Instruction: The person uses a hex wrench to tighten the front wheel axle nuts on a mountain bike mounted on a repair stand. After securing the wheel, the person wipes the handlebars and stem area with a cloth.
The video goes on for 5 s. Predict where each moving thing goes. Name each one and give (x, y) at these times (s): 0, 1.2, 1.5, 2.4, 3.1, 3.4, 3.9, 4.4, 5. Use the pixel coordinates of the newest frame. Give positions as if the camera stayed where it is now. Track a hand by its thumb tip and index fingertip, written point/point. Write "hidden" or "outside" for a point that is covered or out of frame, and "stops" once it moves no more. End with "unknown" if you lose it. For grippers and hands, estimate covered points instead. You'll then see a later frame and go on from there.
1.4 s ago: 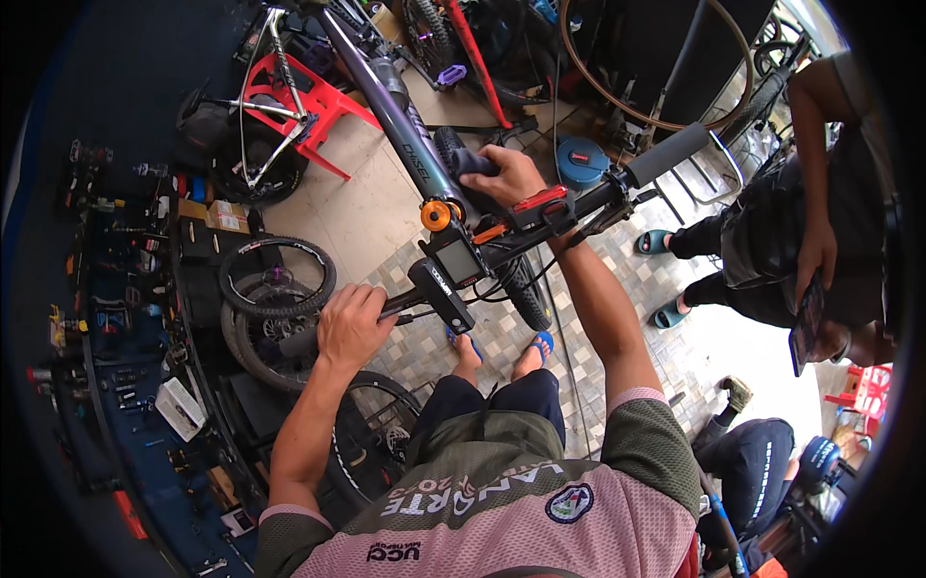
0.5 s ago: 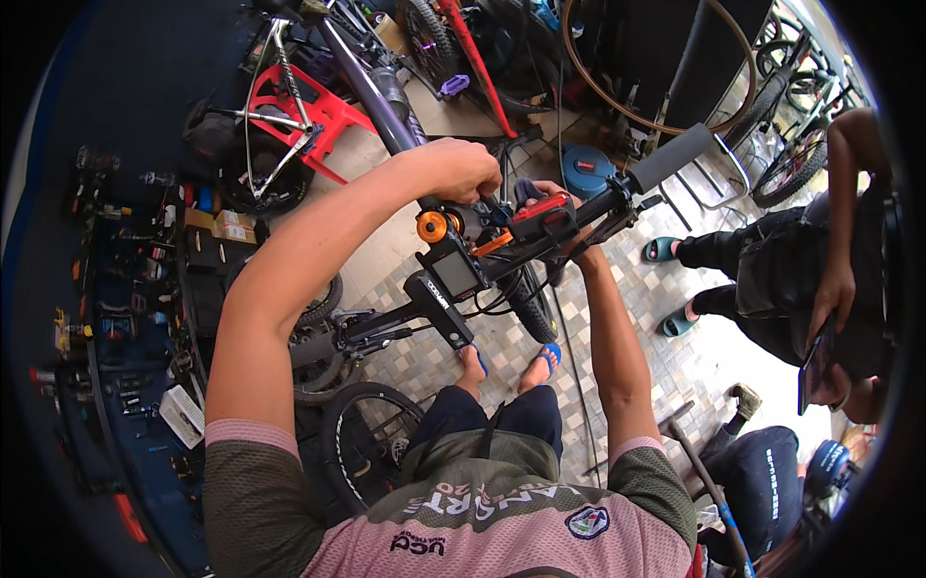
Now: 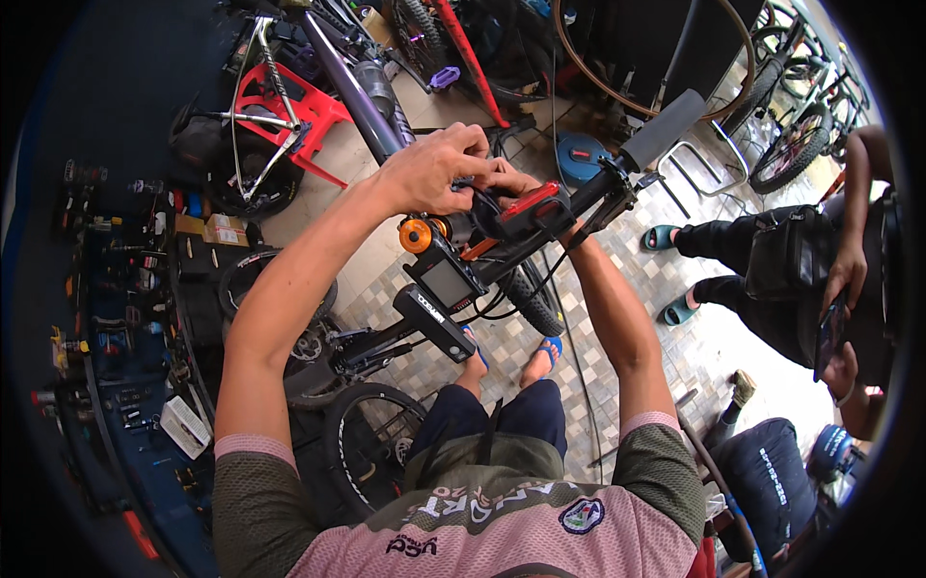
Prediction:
dark cleaning cloth: (475, 194) (490, 192) (497, 201) (477, 194) (475, 188) (447, 148) (498, 200) (504, 206) hidden
purple-green mountain bike: (388, 144) (402, 169) (411, 174) (413, 180) (417, 184) (412, 178) (410, 180) (407, 167) (407, 159)
left hand: (464, 192)/(474, 183) (328, 324)/(321, 307) (334, 328)/(331, 318) (327, 322)/(329, 312) (320, 324)/(329, 312) (313, 314)/(324, 302) (314, 311)/(324, 302) (323, 323)/(331, 315) (331, 333)/(339, 324)
right hand: (487, 211)/(470, 190) (477, 172)/(472, 173) (493, 194)/(497, 197) (466, 189)/(467, 191) (466, 191)/(457, 181) (432, 160)/(425, 148) (479, 179)/(475, 182) (499, 224)/(499, 199) (512, 251)/(514, 222)

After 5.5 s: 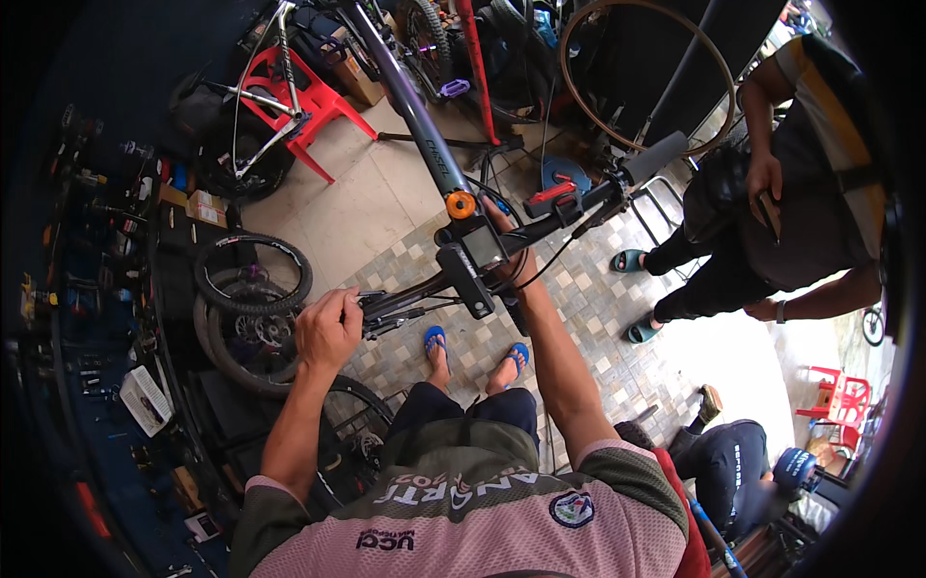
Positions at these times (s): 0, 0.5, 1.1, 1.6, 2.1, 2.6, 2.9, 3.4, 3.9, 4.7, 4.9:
dark cleaning cloth: hidden hidden (466, 370) (424, 292) (443, 291) (437, 268) (451, 253) (454, 251) (460, 244) stops
purple-green mountain bike: (437, 155) (442, 147) (439, 128) (439, 128) (482, 164) (486, 179) (486, 171) stops
left hand: (350, 297)/(354, 291) (351, 319)/(349, 277) (296, 360)/(316, 335) (367, 251)/(389, 233) (433, 191)/(457, 170) (443, 193)/(466, 178) (442, 193)/(465, 178) stops
right hand: (474, 236)/(476, 201) (519, 222)/(518, 214) (503, 356)/(502, 354) (425, 301)/(449, 298) (437, 298)/(461, 310) (452, 274)/(480, 284) (477, 253)/(494, 268) (472, 252)/(489, 267) (487, 256)/(499, 271) (481, 259)/(493, 269) (494, 263)/(501, 276)

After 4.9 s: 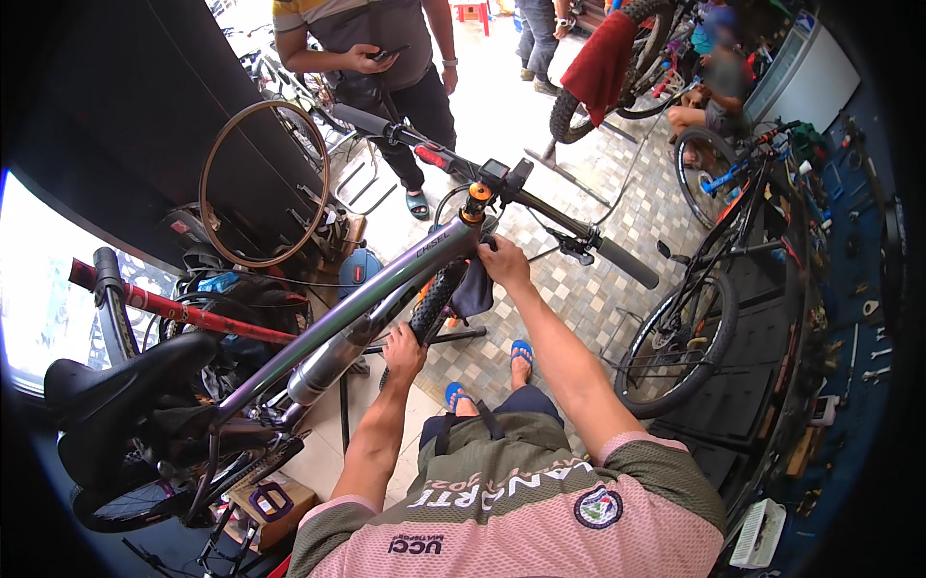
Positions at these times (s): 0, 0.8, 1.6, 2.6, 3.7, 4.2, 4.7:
dark cleaning cloth: (473, 285) (484, 281) (482, 285) (476, 285) (510, 264) (500, 380) (518, 380)
left hand: (426, 344)/(405, 323) (427, 343)/(407, 324) (427, 343)/(407, 323) (422, 345)/(403, 323) (418, 348)/(399, 326) (489, 381)/(479, 357) (488, 371)/(495, 369)
right hand: (483, 246)/(490, 244) (484, 241)/(491, 235) (487, 247)/(490, 248) (480, 280)/(483, 256) (506, 272)/(518, 259) (509, 380)/(511, 365) (533, 373)/(526, 344)

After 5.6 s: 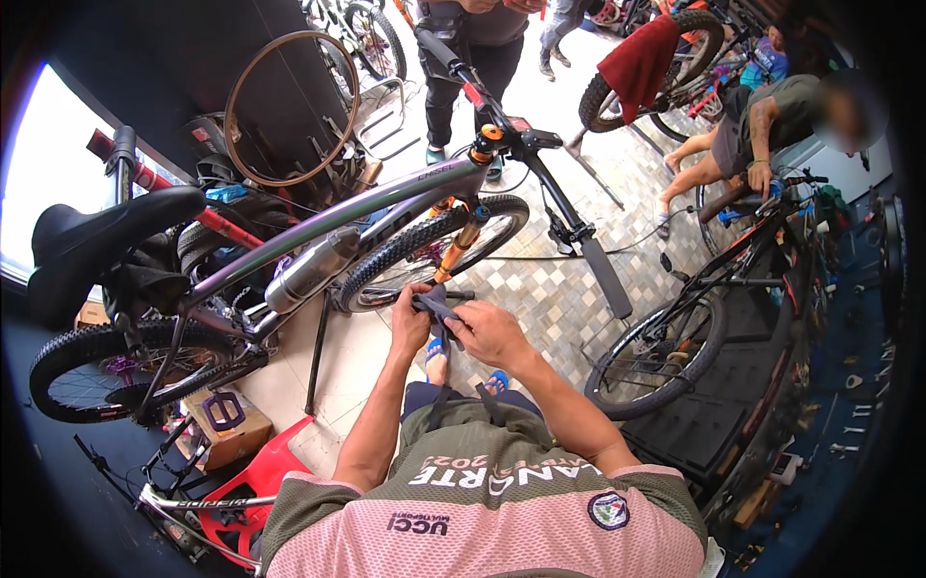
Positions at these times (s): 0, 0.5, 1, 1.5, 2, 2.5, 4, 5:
dark cleaning cloth: (438, 309) (441, 290) (459, 248) (471, 251) (476, 236) (478, 236) (435, 243) (438, 233)
purple-green mountain bike: (391, 195) (391, 195) (400, 200) (412, 206) (410, 205) (412, 200) (408, 206) (404, 202)
left hand: (428, 303)/(427, 290) (453, 306)/(457, 308) (487, 248)/(468, 222) (495, 259)/(469, 230) (493, 230)/(483, 216) (491, 240)/(477, 213) (423, 242)/(422, 231) (417, 206)/(415, 190)
right hand: (451, 322)/(459, 318) (428, 293)/(437, 290) (571, 255)/(611, 231) (571, 270)/(604, 251) (573, 271)/(602, 245) (574, 271)/(602, 250) (578, 265)/(600, 248) (570, 257)/(593, 238)

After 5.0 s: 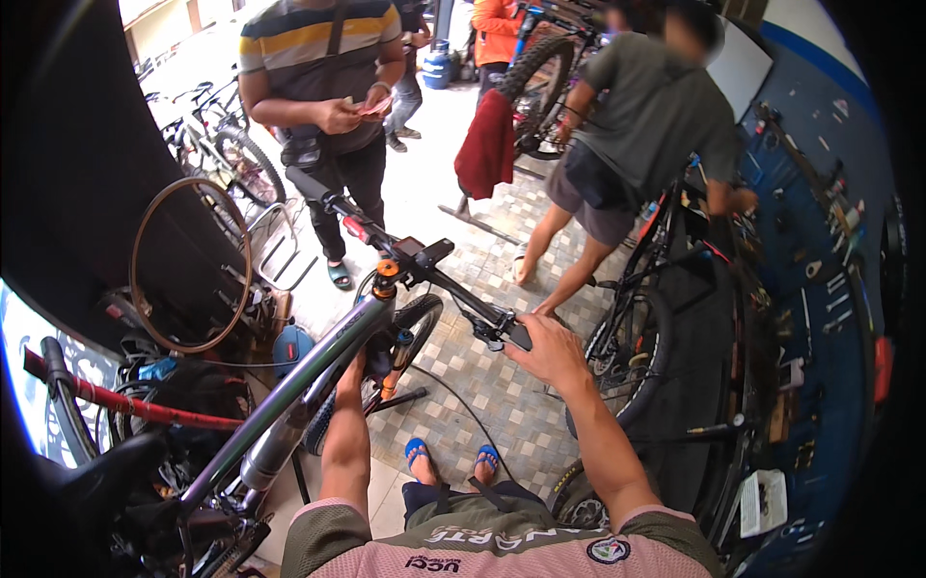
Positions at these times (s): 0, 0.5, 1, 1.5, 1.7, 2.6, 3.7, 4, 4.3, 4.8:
dark cleaning cloth: (375, 354) (357, 311) (385, 355) (371, 314) (368, 314) (397, 376) (400, 338) (404, 347) (342, 317) (365, 319)
purple-green mountain bike: (336, 344) (338, 350) (341, 351) (346, 354) (344, 354) (334, 337) (321, 340) (323, 343) (291, 359) (313, 355)
left hand: (346, 335)/(340, 320) (380, 319)/(374, 310) (377, 325)/(373, 324) (385, 314)/(379, 316) (388, 306)/(383, 307) (389, 373)/(384, 356) (378, 326)/(376, 325) (373, 332)/(376, 332) (357, 317)/(343, 306) (369, 297)/(365, 293)
right hand: (509, 348)/(524, 319) (748, 332)/(789, 301) (526, 369)/(541, 338) (529, 362)/(542, 339) (527, 359)/(542, 338) (522, 367)/(536, 343) (515, 370)/(535, 342) (508, 382)/(532, 354) (512, 374)/(531, 344) (505, 376)/(528, 352)

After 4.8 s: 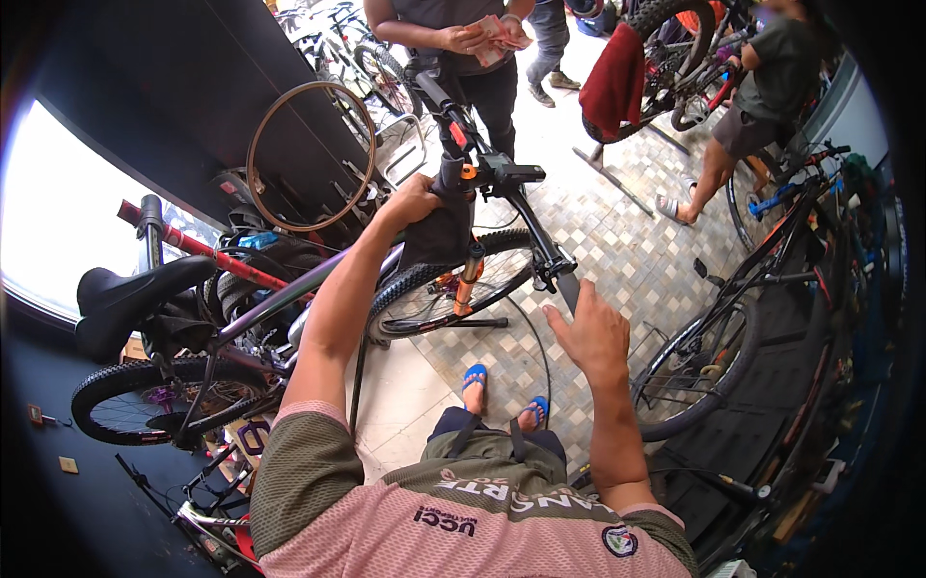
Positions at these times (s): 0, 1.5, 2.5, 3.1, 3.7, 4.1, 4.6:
dark cleaning cloth: (438, 224) (455, 206) (451, 229) (455, 228) (464, 222) (457, 224) (454, 228)
purple-green mountain bike: (388, 251) (384, 246) (399, 240) (370, 249) (390, 245) (375, 248) (364, 255)
left hand: (445, 203)/(444, 200) (464, 201)/(436, 185) (451, 217)/(467, 199) (469, 210)/(447, 175) (474, 193)/(441, 170) (463, 198)/(452, 177) (469, 207)/(459, 189)
right hand: (549, 310)/(582, 295) (554, 298)/(583, 277) (590, 284)/(603, 271) (579, 285)/(596, 275) (556, 299)/(583, 282) (547, 306)/(578, 282) (568, 295)/(591, 279)

